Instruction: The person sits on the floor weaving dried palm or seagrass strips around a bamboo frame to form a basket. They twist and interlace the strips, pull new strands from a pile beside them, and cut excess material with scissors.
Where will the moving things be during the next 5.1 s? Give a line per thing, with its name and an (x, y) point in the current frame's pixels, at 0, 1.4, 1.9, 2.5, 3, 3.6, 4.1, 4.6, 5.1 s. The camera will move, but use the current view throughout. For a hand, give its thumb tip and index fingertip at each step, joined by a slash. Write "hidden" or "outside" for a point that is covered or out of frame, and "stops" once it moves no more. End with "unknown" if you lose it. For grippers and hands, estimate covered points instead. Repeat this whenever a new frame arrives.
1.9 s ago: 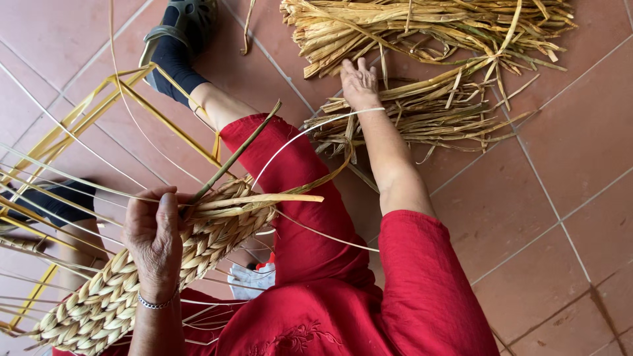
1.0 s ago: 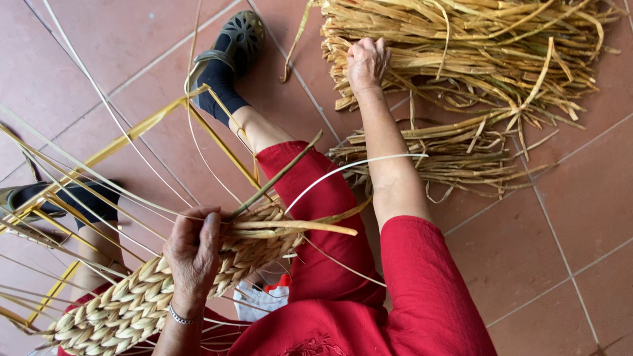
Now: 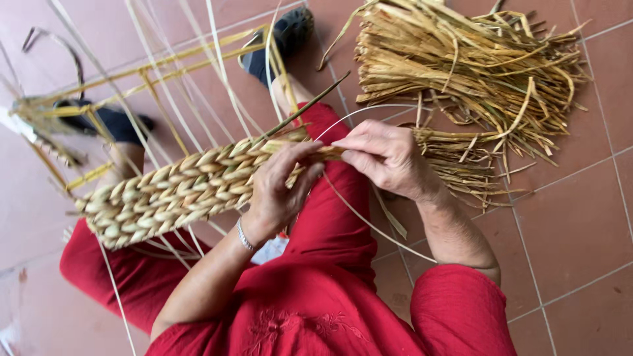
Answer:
partly woven basket on yellow frame: (178, 188) (187, 190) (188, 189) (190, 190) (193, 185) stops
dried golden seagrass strand: (331, 152) (290, 141) (286, 134) (326, 127) (314, 128) (294, 121) (300, 120) (311, 110) (292, 123)
left hand: (320, 169)/(317, 144) (274, 158)/(271, 154) (275, 134)/(268, 128) (279, 131)/(276, 119) (281, 137)/(291, 117) (287, 143)/(286, 135) (293, 140)/(294, 122) (290, 133)/(291, 111) (289, 154)/(286, 148)
right hand: (344, 154)/(338, 143) (285, 137)/(292, 135) (290, 136)/(291, 124) (326, 169)/(331, 145) (321, 115)/(326, 112) (305, 97)/(308, 97) (309, 101)/(312, 94) (325, 101)/(326, 95) (296, 124)/(314, 106)

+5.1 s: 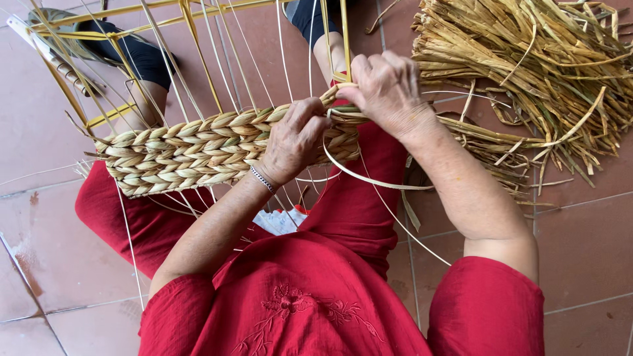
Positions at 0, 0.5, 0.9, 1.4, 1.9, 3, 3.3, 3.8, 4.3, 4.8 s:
dried golden seagrass strand: (334, 93) (357, 99) (368, 99) (373, 91) hidden hidden hidden hidden hidden hidden
left hand: (324, 127)/(324, 121) (327, 96)/(319, 90) (324, 95)/(305, 51) (327, 100)/(327, 90) (333, 120)/(344, 95) (361, 96)/(334, 106) (335, 116)/(332, 90) (363, 72)/(357, 4) (246, 74)/(214, 42) (229, 124)/(227, 117)
right hand: (337, 95)/(362, 77) (371, 96)/(380, 88) (391, 91)/(406, 88) (358, 124)/(356, 117) (418, 73)/(426, 69) (345, 105)/(345, 88) (350, 99)/(355, 89) (362, 101)/(363, 83) (399, 86)/(397, 67) (434, 45)/(422, 54)

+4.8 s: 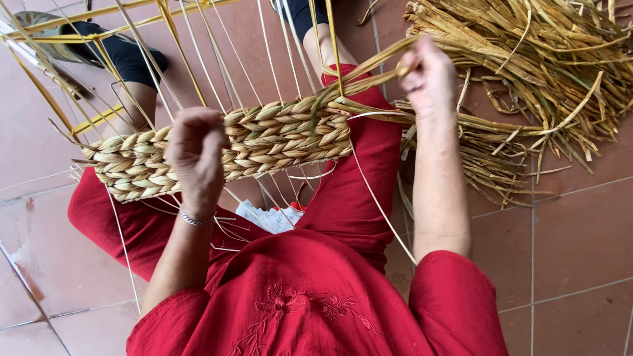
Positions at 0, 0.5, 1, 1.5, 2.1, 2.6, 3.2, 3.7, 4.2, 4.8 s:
partly woven basket on yellow frame: (218, 143) (207, 145) (216, 145) (211, 149) (275, 98) (227, 127) (209, 143) stops
bundle of thin pale bamboo strips: hidden hidden hidden hidden (148, 228) (169, 229) (128, 255) (141, 252) (69, 277) hidden
single thin pale bamboo strip: hidden hidden hidden hidden hidden hidden hidden (85, 88) (215, 64) (465, 103)
left hand: (218, 125)/(215, 118) (274, 125)/(278, 119) (307, 92)/(305, 88) (310, 111)/(312, 87) (117, 222)/(117, 222) (175, 228)/(165, 233) (169, 273)/(164, 280) (177, 273)/(169, 278) (189, 202)/(194, 182) (326, 164)/(327, 151)
right hand: (427, 34)/(415, 43) (533, 39)/(516, 51) (482, 149)/(472, 151) (437, 145)/(433, 144) (422, 38)/(422, 40) (315, 59)/(319, 61) (68, 251)/(53, 237) outside outside (384, 135)/(381, 131)

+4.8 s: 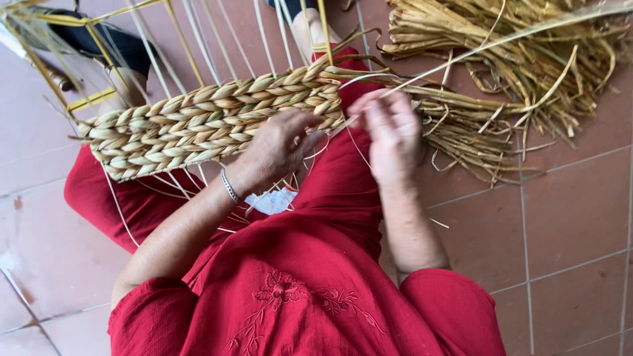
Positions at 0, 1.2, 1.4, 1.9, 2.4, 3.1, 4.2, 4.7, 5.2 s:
partly woven basket on yellow frame: (208, 119) (207, 121) (218, 116) (198, 116) (190, 120) (209, 116) (207, 119) (192, 120) (196, 122)
single thin pale bamboo strip: (445, 65) (395, 138) (364, 134) (339, 174) (344, 177) (347, 170) stops
left hand: (318, 135)/(318, 123) (332, 38)/(334, 30) (333, 14)/(327, 0) (381, 10)/(376, 1) (320, 59)/(321, 55) (315, 61)/(309, 47) (292, 81)/(300, 87) (401, 59)/outside (335, 68)/(346, 53)
right hand: (372, 102)/(368, 99) (413, 107)/(421, 95) (371, 102)/(374, 89) (327, 89)/(325, 80) (325, 90)/(322, 85) (336, 76)/(336, 61) (343, 55)/(339, 58) (340, 57)/(339, 49) (341, 69)/(346, 58)

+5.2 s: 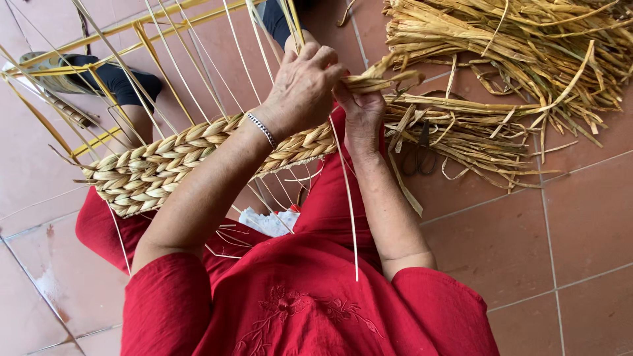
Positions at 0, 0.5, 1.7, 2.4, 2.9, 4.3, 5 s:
partly woven basket on yellow frame: (198, 153) (202, 154) (196, 152) (193, 150) (219, 152) (199, 158) (201, 154)
left hand: (330, 88)/(341, 72) (324, 69)/(324, 67) (321, 93)/(311, 72) (308, 80)/(296, 76) (303, 67)/(279, 50) (285, 123)/(277, 93) (255, 86)/(267, 93)
right hand: (337, 88)/(343, 76) (343, 82)/(338, 74) (334, 70)/(318, 72) (329, 78)/(321, 76) (320, 89)/(320, 75) (336, 94)/(317, 71) (305, 79)/(304, 70)

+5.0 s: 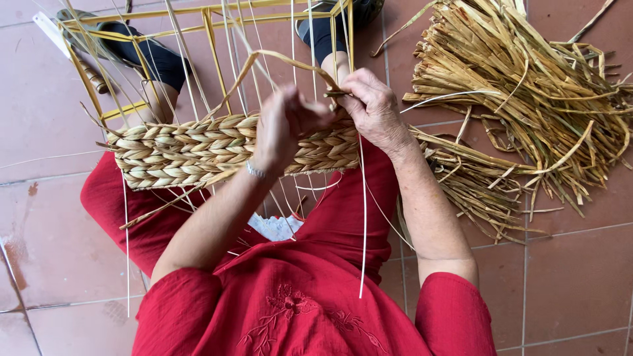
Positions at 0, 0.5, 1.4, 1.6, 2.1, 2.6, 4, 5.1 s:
partly woven basket on yellow frame: (223, 143) (227, 146) (225, 141) (210, 143) (207, 146) (212, 135) (219, 140) (219, 140)
dried golden seagrass strand: hidden hidden hidden hidden hidden (487, 56) (326, 134) (488, 86)
left hand: (290, 91)/(300, 101) (299, 94)/(269, 22) (190, 112)/(190, 113) (260, 150)/(254, 125) (268, 162)/(284, 144) (294, 139)/(297, 123) (329, 58)/(352, 85) (416, 142)/(412, 168)
right hand: (339, 96)/(340, 87) (337, 112)/(332, 109) (407, 87)/(407, 84) (485, 87)/(483, 88) (439, 99)/(439, 79) (485, 80)/(502, 74) (342, 22)/(308, 43) unknown

